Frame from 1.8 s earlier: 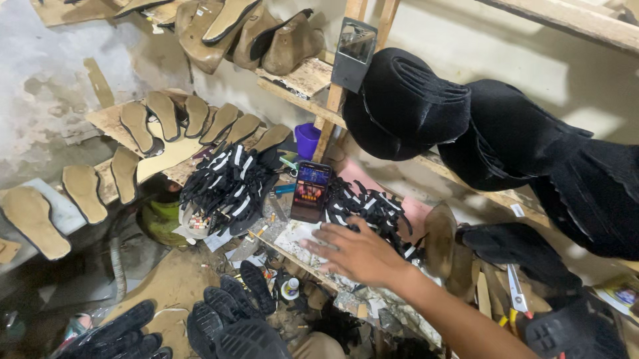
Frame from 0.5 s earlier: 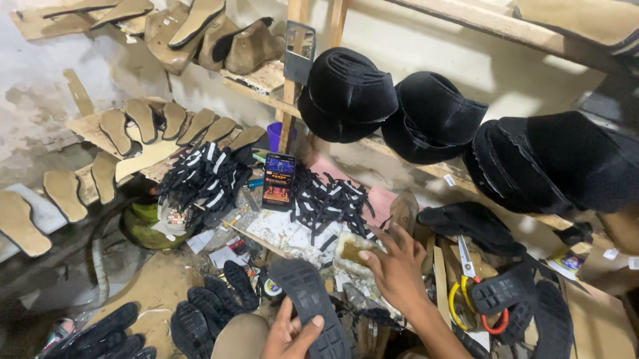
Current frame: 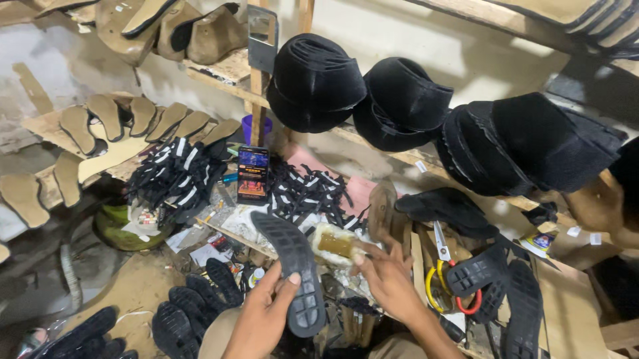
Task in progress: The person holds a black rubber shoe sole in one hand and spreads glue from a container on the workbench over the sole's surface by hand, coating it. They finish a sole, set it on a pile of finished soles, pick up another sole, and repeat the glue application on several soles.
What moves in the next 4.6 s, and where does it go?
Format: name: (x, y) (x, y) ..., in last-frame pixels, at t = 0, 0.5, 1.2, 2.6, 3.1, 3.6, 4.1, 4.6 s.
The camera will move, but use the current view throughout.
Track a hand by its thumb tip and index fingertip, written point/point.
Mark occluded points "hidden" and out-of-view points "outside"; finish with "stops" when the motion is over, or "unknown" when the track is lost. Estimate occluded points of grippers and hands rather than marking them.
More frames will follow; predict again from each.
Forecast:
black rubber shoe sole: (295, 269) (320, 285) (326, 289) (344, 264) (331, 299) (316, 307) (314, 307) (315, 300)
left hand: (297, 278)/(300, 255) (316, 274)/(326, 256) (323, 283)/(330, 264) (325, 307)/(314, 258) (329, 291)/(318, 269) (318, 323)/(312, 291) (315, 322)/(313, 292) (313, 313)/(312, 282)
right hand: (357, 263)/(354, 267) (360, 300)/(338, 290) (364, 302)/(358, 291) (389, 301)/(406, 275) (348, 321)/(377, 269) (339, 254)/(341, 243) (342, 250)/(343, 244) (353, 268)/(353, 261)

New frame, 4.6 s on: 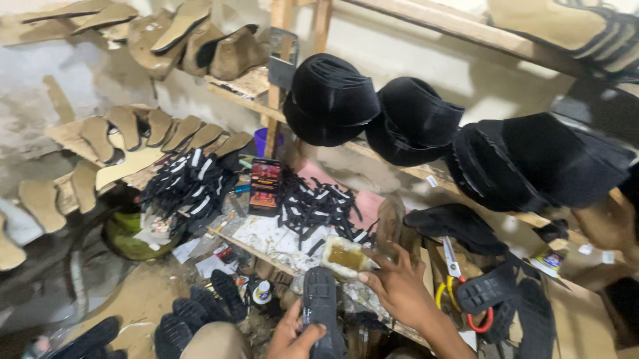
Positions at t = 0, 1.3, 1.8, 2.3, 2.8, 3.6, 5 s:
black rubber shoe sole: (323, 314) (334, 319) (313, 330) (321, 312) (331, 316) (323, 296) (287, 242)
left hand: (320, 327)/(320, 296) (330, 335)/(327, 284) (312, 328)/(307, 297) (318, 329)/(318, 291) (330, 323)/(333, 288) (328, 303)/(321, 264) (282, 251)/(265, 211)
right hand: (363, 282)/(362, 275) (388, 304)/(358, 297) (352, 282)/(351, 261) (360, 296)/(345, 272) (367, 304)/(347, 302) (384, 313)/(358, 299) (345, 271)/(345, 257)

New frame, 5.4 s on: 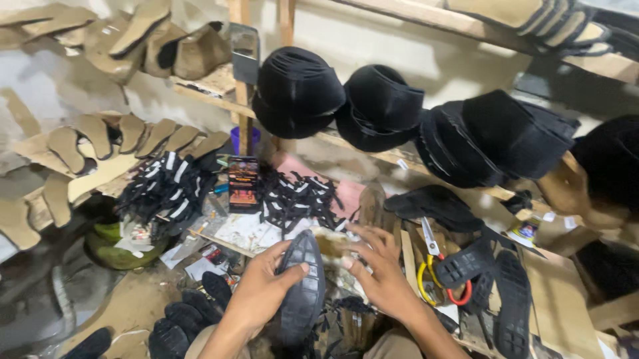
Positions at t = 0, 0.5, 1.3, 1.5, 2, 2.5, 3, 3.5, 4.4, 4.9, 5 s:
black rubber shoe sole: (302, 289) (317, 294) (300, 293) (299, 293) (290, 294) (290, 297) (315, 308) (307, 307) (301, 289) (312, 291) (321, 293)
left hand: (307, 267)/(310, 246) (324, 270)/(326, 242) (299, 284)/(299, 254) (297, 285)/(296, 255) (287, 278)/(280, 251) (289, 291)/(276, 261) (315, 313)/(313, 262) (302, 297)/(298, 255) (258, 266)/(295, 248) (280, 268)/(315, 250) (285, 272)/(320, 253)
right hand: (345, 262)/(338, 252) (370, 276)/(340, 267) (355, 288)/(324, 281) (353, 292)/(320, 291) (343, 299)/(309, 302) (340, 254)/(337, 251) (355, 287)/(311, 276) (364, 297)/(317, 281) (337, 269)/(325, 254) (356, 290)/(313, 286) (375, 274)/(325, 247)

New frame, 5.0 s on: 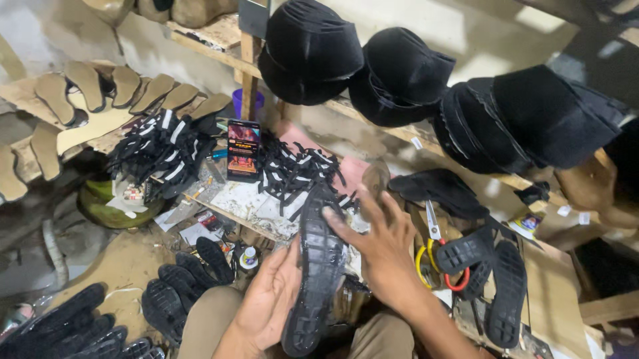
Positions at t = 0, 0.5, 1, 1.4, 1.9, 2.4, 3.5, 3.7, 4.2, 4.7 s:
black rubber shoe sole: (318, 269) (324, 269) (284, 270) (156, 280) outside hidden hidden hidden hidden hidden
black rubber shoe sole: (465, 248) (465, 248) (465, 248) (465, 248) (465, 248) (466, 255) (280, 302) (279, 304) (310, 282) (318, 271)
left hand: (283, 246)/(320, 229) (293, 262)/(322, 233) (239, 236)/(274, 218) (89, 279)/(129, 260) outside (143, 296)/(129, 297) (285, 313)/(276, 288) (276, 302)/(275, 281) (309, 265)/(320, 254) (311, 253)/(320, 243)
right hand: (374, 254)/(326, 223) (374, 269)/(323, 240) (337, 305)/(282, 294) (325, 287)/(294, 267) (382, 275)/(384, 241) (426, 259)/(460, 227) (324, 238)/(324, 224) (339, 232)/(342, 226) (357, 286)/(335, 276) (356, 296)/(335, 277)

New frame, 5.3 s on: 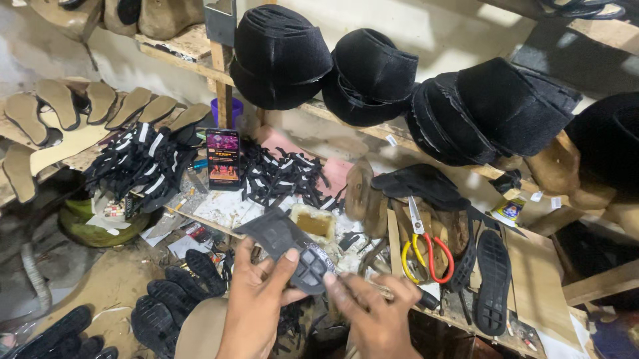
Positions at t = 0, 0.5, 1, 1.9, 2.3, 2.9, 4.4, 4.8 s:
black rubber shoe sole: (290, 249) (294, 241) (290, 280) (302, 286) (295, 286) (276, 282) (296, 275) (298, 277)
left hand: (294, 251)/(270, 229) (298, 266)/(275, 219) (290, 261)/(277, 237) (297, 305)/(299, 258) (288, 297)/(285, 257) (280, 292)/(274, 261) (300, 291)/(301, 249) (294, 271)/(296, 242)
right hand: (344, 302)/(324, 284) (341, 302)/(328, 280) (301, 298)/(330, 238) (352, 266)/(322, 253) (346, 278)/(301, 264) (328, 232)/(326, 229) (343, 258)/(319, 246) (343, 282)/(327, 270)

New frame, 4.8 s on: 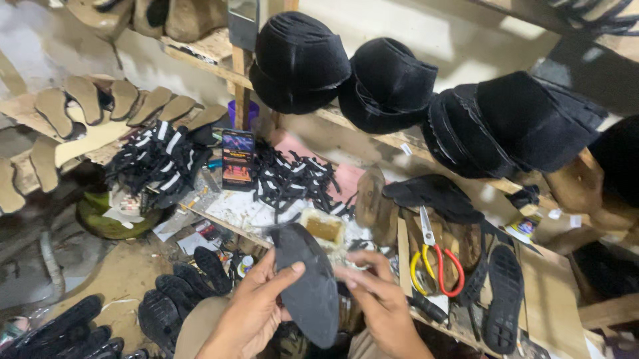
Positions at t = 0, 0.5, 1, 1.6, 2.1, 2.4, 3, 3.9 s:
black rubber shoe sole: (307, 282) (298, 274) (278, 250) (246, 237) (286, 242) (314, 272) (307, 270) (303, 283)
left hand: (302, 275)/(305, 246) (303, 278)/(295, 238) (296, 257)/(273, 232) (270, 248)/(231, 226) (296, 221)/(284, 185) (321, 247)/(329, 222) (311, 270)/(310, 226) (302, 297)/(306, 245)
right hand: (350, 290)/(335, 276) (349, 283)/(322, 268) (344, 307)/(325, 285) (307, 301)/(292, 276) (340, 245)/(341, 238) (364, 254)/(341, 236) (353, 262)/(342, 228) (363, 246)/(321, 231)

